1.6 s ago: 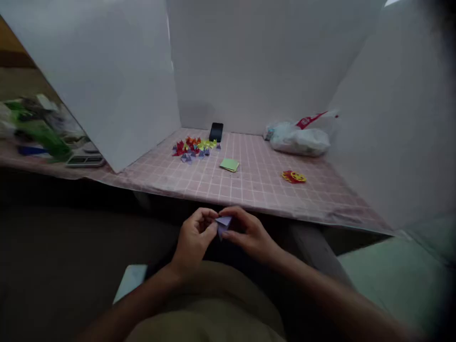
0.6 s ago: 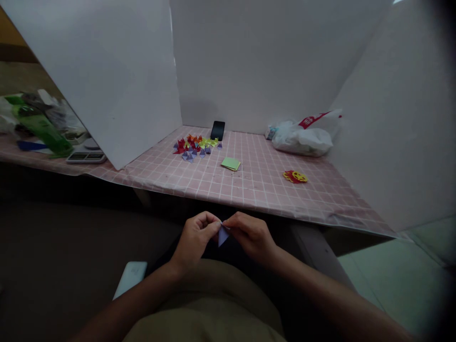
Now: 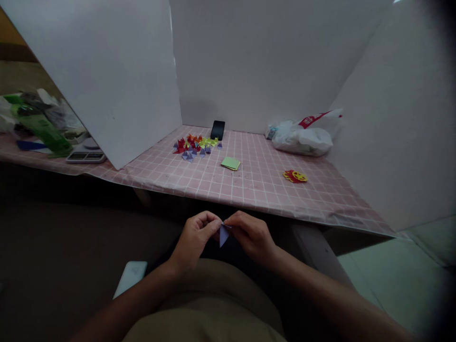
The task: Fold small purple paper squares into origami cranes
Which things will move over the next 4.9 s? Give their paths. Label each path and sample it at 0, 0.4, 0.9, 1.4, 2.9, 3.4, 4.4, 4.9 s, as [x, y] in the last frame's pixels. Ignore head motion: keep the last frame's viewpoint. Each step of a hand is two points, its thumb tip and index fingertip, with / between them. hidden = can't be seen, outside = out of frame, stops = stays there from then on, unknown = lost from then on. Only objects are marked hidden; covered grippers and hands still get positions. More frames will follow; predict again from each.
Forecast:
partly folded purple paper: [224, 234] [224, 227] [227, 224] [227, 228] [221, 223] [221, 224] [223, 231] [223, 230]
right hand: [230, 226]/[223, 229] [230, 224]/[227, 221] [226, 222]/[227, 225] [228, 217]/[228, 228] [221, 228]/[226, 235] [219, 229]/[224, 237] [225, 219]/[226, 232] [226, 218]/[226, 231]

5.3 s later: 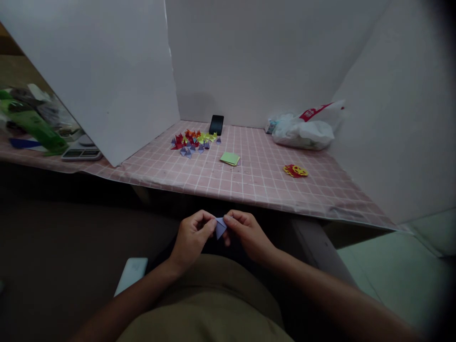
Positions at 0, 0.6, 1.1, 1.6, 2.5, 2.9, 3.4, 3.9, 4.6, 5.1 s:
partly folded purple paper: [221, 226] [221, 229] [222, 233] [222, 236] [222, 235] [217, 230] [217, 228] [217, 226] stops
left hand: [217, 220]/[217, 227] [217, 222]/[218, 227] [219, 223]/[219, 231] [219, 226]/[220, 233] [217, 221]/[218, 235] [214, 220]/[208, 231] [216, 220]/[212, 231] [215, 218]/[214, 229] stops
right hand: [223, 216]/[224, 229] [220, 222]/[225, 230] [219, 225]/[224, 230] [220, 227]/[224, 232] [220, 226]/[224, 233] [222, 216]/[225, 229] [225, 213]/[225, 230] [222, 216]/[225, 227] [220, 225]/[218, 216] [225, 219]/[224, 220]

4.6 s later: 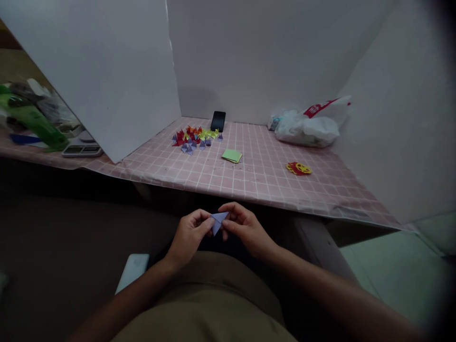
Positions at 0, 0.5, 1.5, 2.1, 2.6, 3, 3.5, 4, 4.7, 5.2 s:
partly folded purple paper: [218, 221] [220, 222] [216, 230] [214, 232] [217, 232] [216, 224] [214, 224] [217, 236] [214, 238] [214, 238]
left hand: [215, 219]/[214, 226] [213, 222]/[214, 225] [212, 225]/[213, 229] [213, 224]/[213, 230] [218, 229]/[213, 228] [210, 222]/[213, 224] [209, 221]/[208, 220] [218, 226]/[216, 228] [215, 225]/[215, 231] [215, 223]/[211, 234]
right hand: [221, 222]/[220, 213] [227, 217]/[226, 217] [221, 231]/[215, 223] [226, 227]/[217, 227] [224, 225]/[221, 228] [231, 230]/[219, 236] [226, 235]/[220, 224] [223, 224]/[219, 229] [225, 229]/[217, 232] [223, 228]/[220, 229]

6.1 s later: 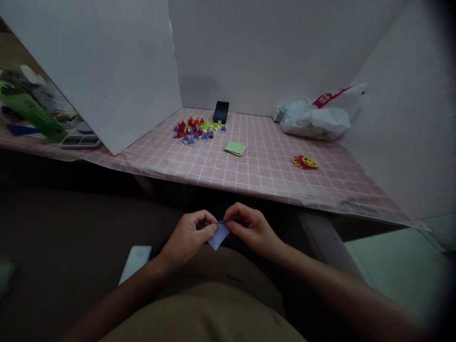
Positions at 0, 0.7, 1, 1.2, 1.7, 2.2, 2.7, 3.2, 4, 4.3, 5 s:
left hand: [220, 226]/[217, 230] [219, 223]/[216, 228] [216, 221]/[215, 220] [215, 220]/[214, 219] [213, 219]/[214, 220] [213, 219]/[214, 220] [216, 216]/[219, 222] [218, 218]/[215, 230] [220, 221]/[216, 230] [221, 223]/[219, 228] [224, 226]/[223, 220]

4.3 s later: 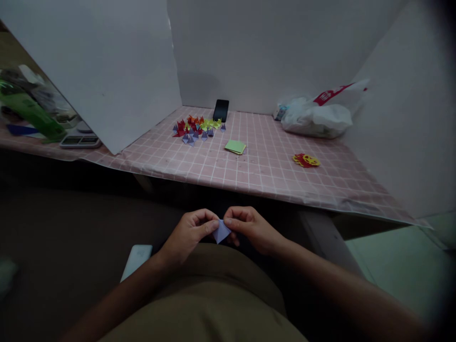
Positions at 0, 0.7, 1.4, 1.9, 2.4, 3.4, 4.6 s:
partly folded purple paper: [222, 231] [224, 234] [228, 231] [215, 225] stops
left hand: [221, 222]/[219, 226] [224, 225]/[223, 219] [224, 223]/[221, 228] [216, 213]/[212, 222] [216, 215]/[215, 223] [217, 219]/[217, 222] [214, 213]/[210, 221]
right hand: [223, 221]/[227, 229] [223, 222]/[222, 230] [222, 222]/[221, 218] [221, 219]/[219, 222] [222, 216]/[224, 227] [222, 215]/[225, 230] [223, 214]/[227, 223]

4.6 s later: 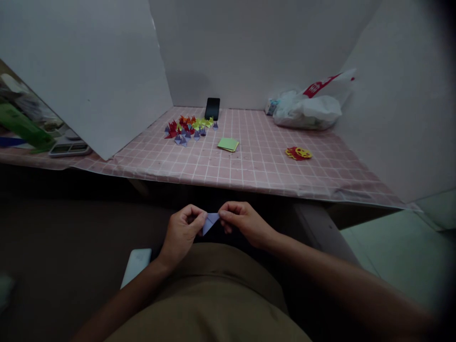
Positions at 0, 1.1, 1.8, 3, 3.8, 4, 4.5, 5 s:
left hand: [208, 213]/[205, 221] [211, 213]/[209, 224] [214, 217]/[213, 222] [214, 218]/[215, 219] [214, 218]/[215, 221] [214, 218]/[215, 221] stops
right hand: [217, 213]/[222, 221] [213, 222]/[215, 224] [211, 224]/[214, 226] [212, 225]/[216, 226] [213, 222]/[215, 226] [213, 221]/[215, 226] [212, 223]/[215, 226] [215, 215]/[217, 225]

